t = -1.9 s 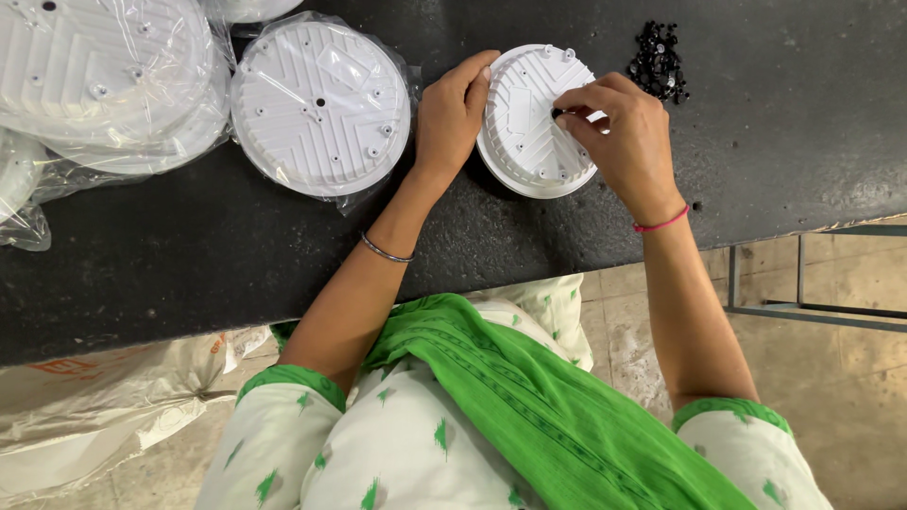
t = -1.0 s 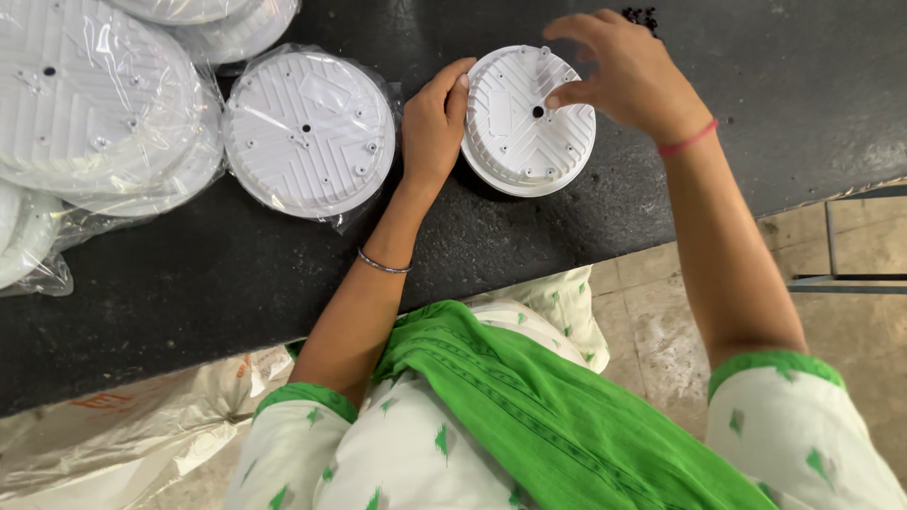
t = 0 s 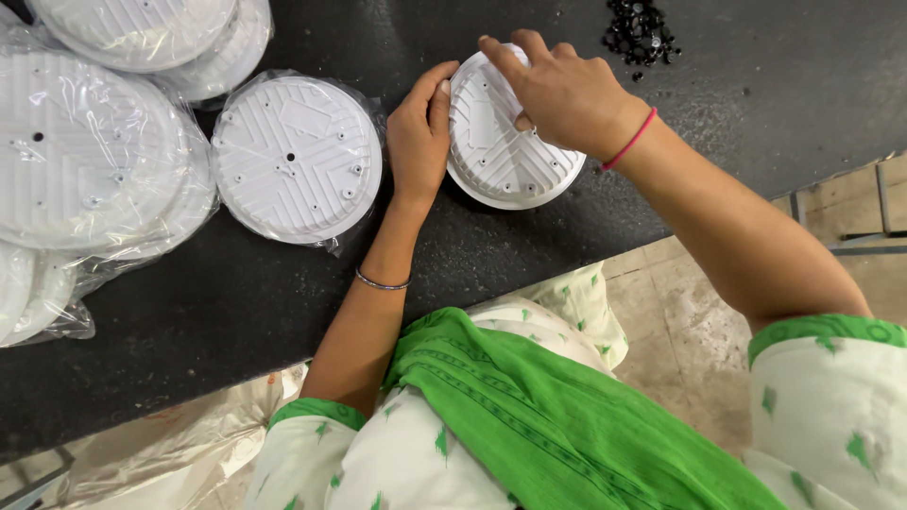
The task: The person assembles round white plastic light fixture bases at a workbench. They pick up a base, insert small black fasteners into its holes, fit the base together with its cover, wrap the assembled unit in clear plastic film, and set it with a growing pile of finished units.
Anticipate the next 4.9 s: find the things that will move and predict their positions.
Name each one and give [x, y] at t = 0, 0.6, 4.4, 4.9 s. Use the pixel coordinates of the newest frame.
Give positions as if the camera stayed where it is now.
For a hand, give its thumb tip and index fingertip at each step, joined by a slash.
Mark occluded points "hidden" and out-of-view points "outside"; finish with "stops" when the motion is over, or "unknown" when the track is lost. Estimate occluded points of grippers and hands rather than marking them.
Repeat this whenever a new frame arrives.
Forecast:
left hand: [446, 81]/[451, 64] [431, 121]/[426, 105] unknown
right hand: [522, 130]/[487, 34] [594, 173]/[588, 145] [591, 150]/[593, 142] [590, 151]/[592, 142]

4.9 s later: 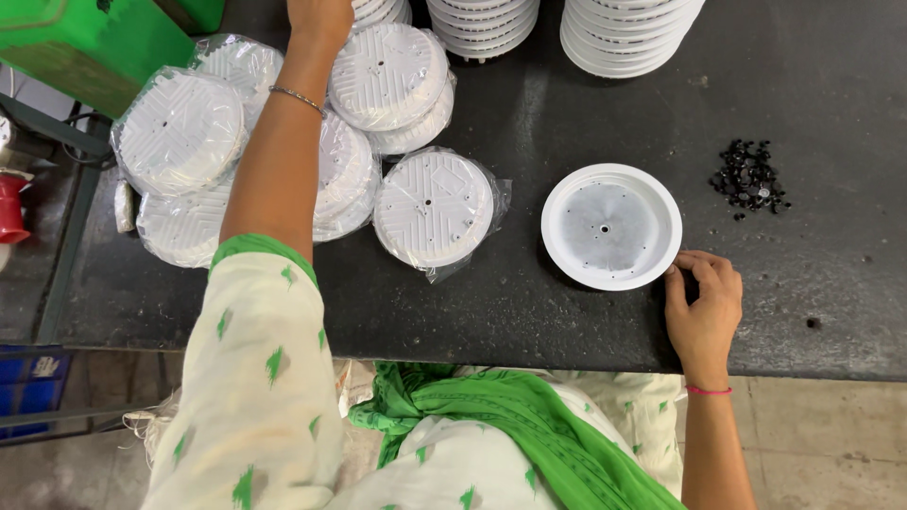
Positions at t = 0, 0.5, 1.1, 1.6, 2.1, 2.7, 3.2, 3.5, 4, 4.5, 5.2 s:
round white plastic base: [611, 227] [611, 227] [601, 223] [615, 226] [609, 221] [587, 232] [586, 232] [587, 232] stops
small black fastener: hidden hidden hidden hidden hidden [732, 217] [722, 230] [719, 230] [665, 216] [595, 227] [596, 227]
right hand: [670, 267]/[674, 260] [669, 269]/[676, 258] [600, 292]/[594, 275] [685, 247]/[670, 239] [641, 275]/[629, 265] [740, 215]/[746, 209] [732, 233]/[740, 222] [725, 230]/[736, 222] [670, 223]/[674, 212] [598, 233]/[599, 220] [595, 232]/[599, 221]

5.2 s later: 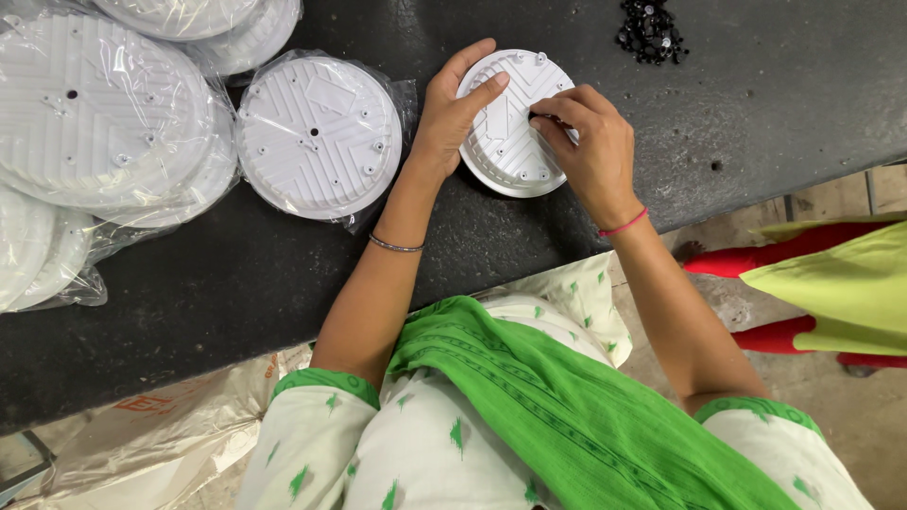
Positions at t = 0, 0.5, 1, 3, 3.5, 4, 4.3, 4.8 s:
round white plastic base: [177, 9] [177, 9] [177, 9] [177, 9] [177, 9] outside outside [607, 106]
clear plastic bag: [177, 9] [177, 9] [177, 9] [177, 9] [177, 9] outside outside [609, 96]
right hand: [534, 120]/[537, 107] [544, 107]/[546, 82] [537, 122]/[535, 26] [625, 125]/[628, 116] [626, 123]/[626, 118] [624, 129]/[622, 122] [623, 126]/[622, 122] [599, 163]/[624, 90]

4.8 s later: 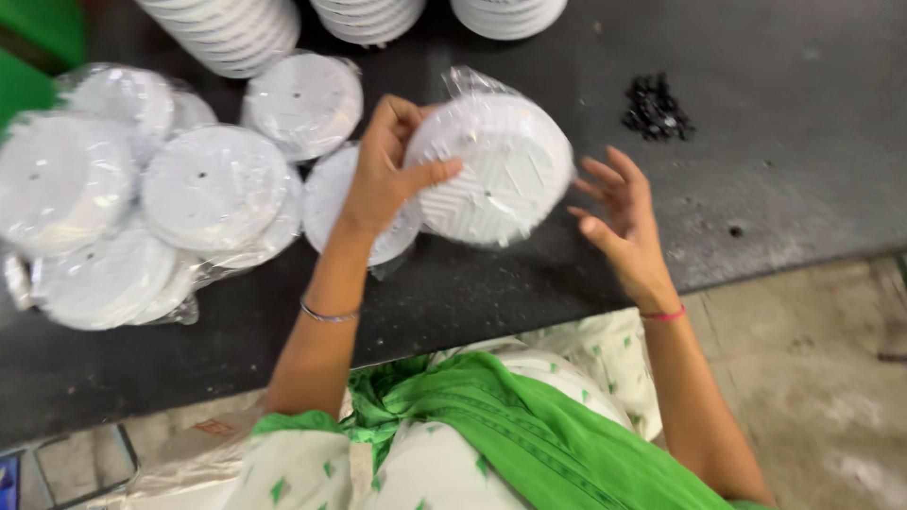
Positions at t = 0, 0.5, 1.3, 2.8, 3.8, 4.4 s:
round white plastic base: [489, 170] [553, 222] [556, 220] [549, 222] [512, 199] [491, 209]
round white plastic base: hidden hidden [543, 224] [574, 233] hidden hidden
clear plastic bag: [489, 163] [550, 216] [550, 214] [551, 226] [515, 200] [494, 210]
left hand: [452, 166]/[419, 129] [489, 210]/[490, 188] [468, 188]/[468, 192] [556, 275]/[558, 215] [493, 214]/[492, 202] [494, 233]/[497, 187]
right hand: [582, 224]/[607, 160] [605, 213]/[595, 180] [612, 215]/[598, 185] [625, 178]/[588, 170] [527, 220]/[528, 209] [527, 240]/[528, 231]

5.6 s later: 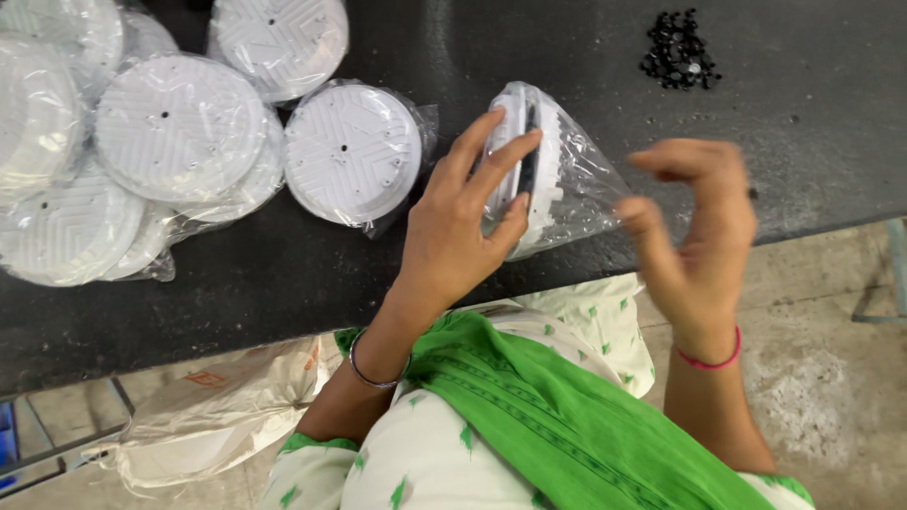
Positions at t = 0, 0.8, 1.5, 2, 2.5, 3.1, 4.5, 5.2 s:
round white plastic base: [510, 163] [526, 159] [551, 219] [571, 220] [564, 221] [562, 223] [568, 88] [568, 88]
clear plastic bag: [553, 173] [589, 175] [561, 212] [571, 211] [593, 231] [601, 231] [499, 211] [653, 279]
left hand: [520, 198]/[531, 134] [507, 189]/[529, 143] [553, 216]/[551, 168] [587, 187]/[577, 189] [622, 262]/[632, 244] [532, 132]/[529, 142] [490, 206]/[495, 202] [601, 286]/[632, 233]
right hand: [609, 206]/[642, 170] [691, 161]/[719, 169] [617, 157]/[627, 160] [644, 238]/[639, 226] [655, 263]/[653, 221] [634, 239]/[634, 215] [565, 239]/[588, 189] [680, 275]/[675, 261]

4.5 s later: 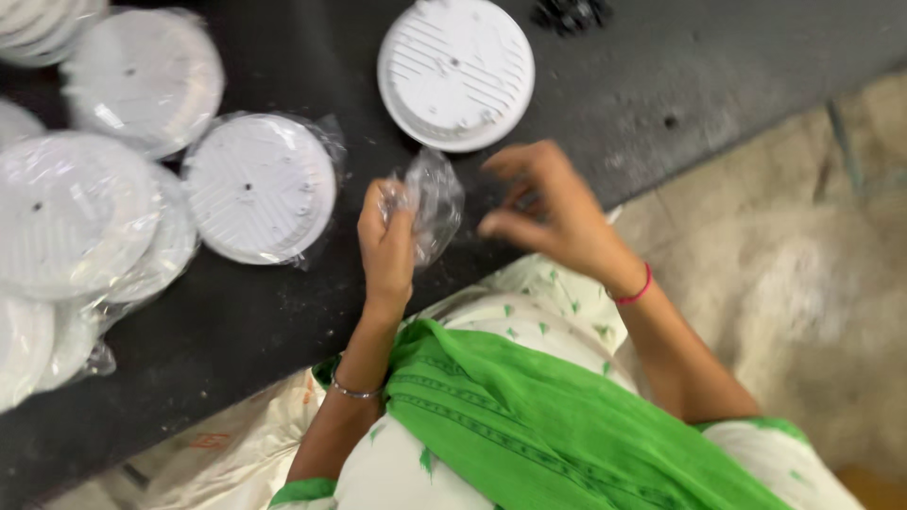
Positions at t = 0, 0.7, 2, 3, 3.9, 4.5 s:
round white plastic base: [455, 71] [455, 71] [455, 71] [455, 102] stops
clear plastic bag: [428, 207] [609, 224] hidden hidden hidden hidden
small black fastener: hidden hidden hidden hidden [598, 15] [450, 87]
left hand: [418, 205]/[421, 199] [548, 253]/[563, 194] [554, 248]/[576, 195] [407, 78]/[391, 58] [390, 65]/[388, 55] [400, 70]/[391, 54]
right hand: [495, 220]/[502, 165] [634, 214]/[626, 201] [584, 197]/[585, 189] [656, 49]/[659, 29] [603, 20]/[608, 8] [463, 92]/[453, 74]

